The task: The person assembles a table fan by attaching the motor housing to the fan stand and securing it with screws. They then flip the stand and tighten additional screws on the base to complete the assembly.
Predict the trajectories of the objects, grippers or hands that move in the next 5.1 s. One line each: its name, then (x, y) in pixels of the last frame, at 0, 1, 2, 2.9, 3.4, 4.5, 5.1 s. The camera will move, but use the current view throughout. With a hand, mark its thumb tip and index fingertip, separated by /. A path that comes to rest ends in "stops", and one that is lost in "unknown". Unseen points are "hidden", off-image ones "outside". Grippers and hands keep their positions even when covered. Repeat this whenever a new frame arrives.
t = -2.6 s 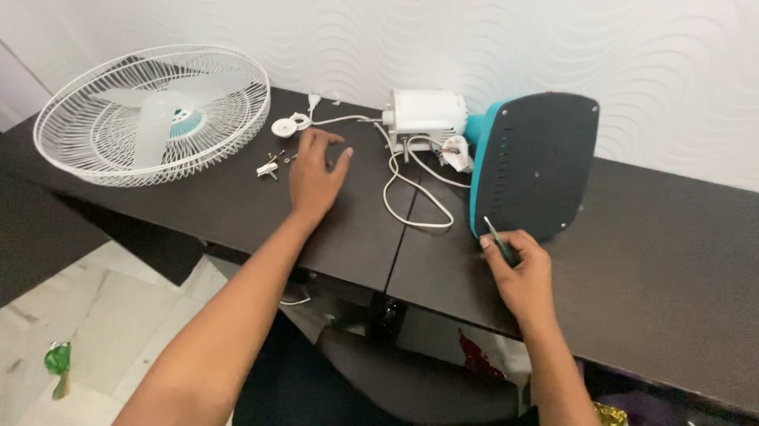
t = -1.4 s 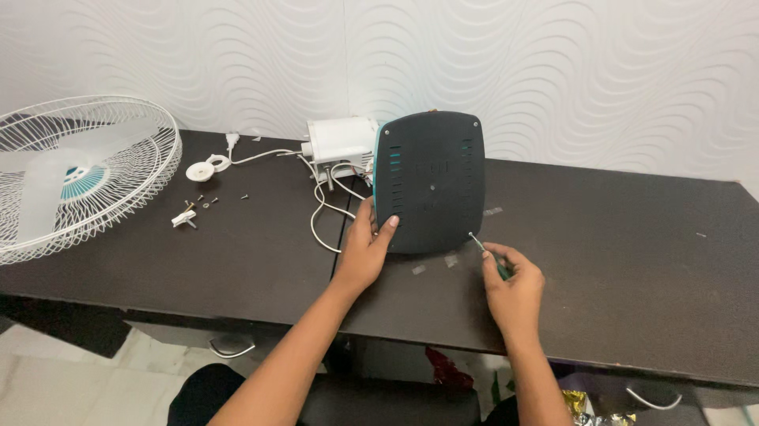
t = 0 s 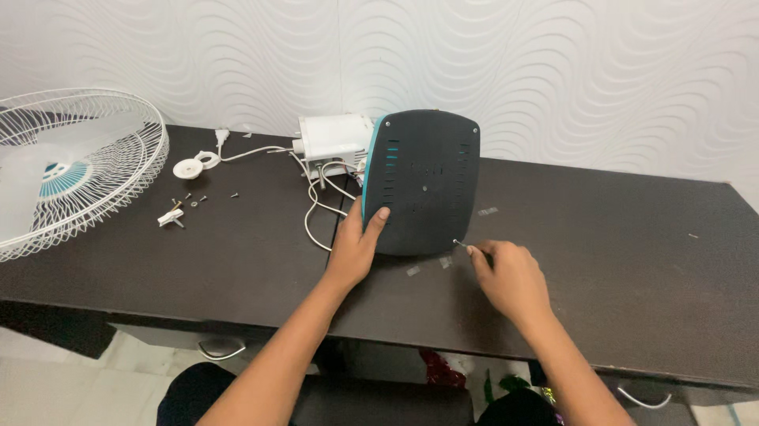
left hand: (384, 208)/(382, 198) (385, 208)/(382, 198) (385, 210)/(379, 192) (381, 208)/(376, 184) (381, 206)/(375, 184) (382, 206)/(375, 188) (384, 203)/(380, 181)
right hand: (471, 251)/(476, 251) (482, 274)/(471, 245) (462, 261)/(467, 256) (465, 263)/(467, 251) (479, 274)/(466, 243) (463, 261)/(464, 249) (464, 258)/(463, 245)

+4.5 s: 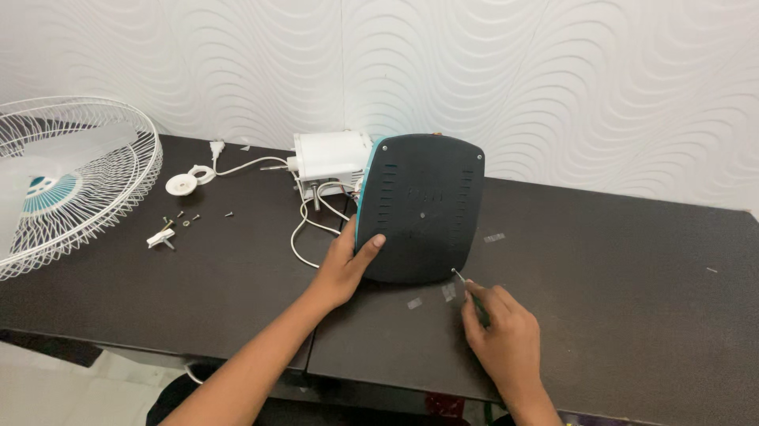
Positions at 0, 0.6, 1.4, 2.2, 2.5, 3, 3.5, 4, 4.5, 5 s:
green-handled screwdriver: (472, 295) (475, 294) (473, 292) (462, 275) (463, 288) (462, 284) (458, 278) (457, 275) (458, 277) (454, 272)
right hand: (468, 298)/(470, 285) (469, 295)/(469, 281) (468, 293)/(470, 279) (472, 296)/(467, 276) (460, 293)/(464, 286) (463, 290)/(467, 284) (459, 295)/(464, 281) (469, 299)/(461, 278) (462, 290)/(464, 279) (469, 292)/(460, 272)

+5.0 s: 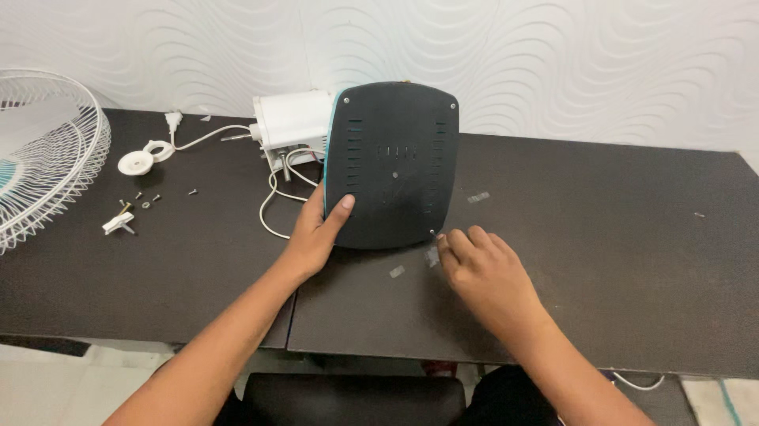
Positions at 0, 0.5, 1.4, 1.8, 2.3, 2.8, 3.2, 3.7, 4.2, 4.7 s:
green-handled screwdriver: (439, 238) (442, 236) (440, 235) (440, 236) (442, 241) (457, 263) (468, 264) (466, 262) (462, 264) (444, 245)
right hand: (455, 259)/(444, 238) (446, 239)/(451, 239) (450, 252)/(447, 242) (460, 257)/(445, 232) (446, 251)/(454, 251) (448, 256)/(460, 245) (466, 270)/(466, 258) (464, 269)/(464, 259) (457, 265)/(465, 259) (452, 260)/(453, 249)

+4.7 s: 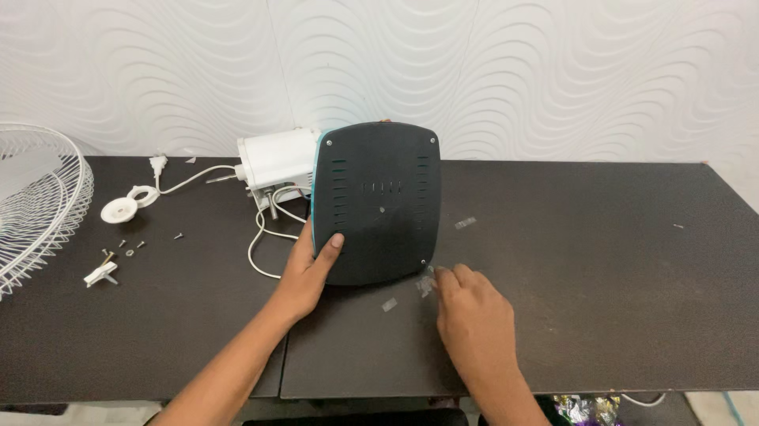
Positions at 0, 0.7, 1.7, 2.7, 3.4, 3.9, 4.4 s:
right hand: (441, 286)/(442, 275) (437, 287)/(438, 273) (446, 289)/(445, 272) (441, 285)/(447, 275) (443, 283)/(445, 274) (439, 285)/(445, 281) (441, 284)/(449, 288)

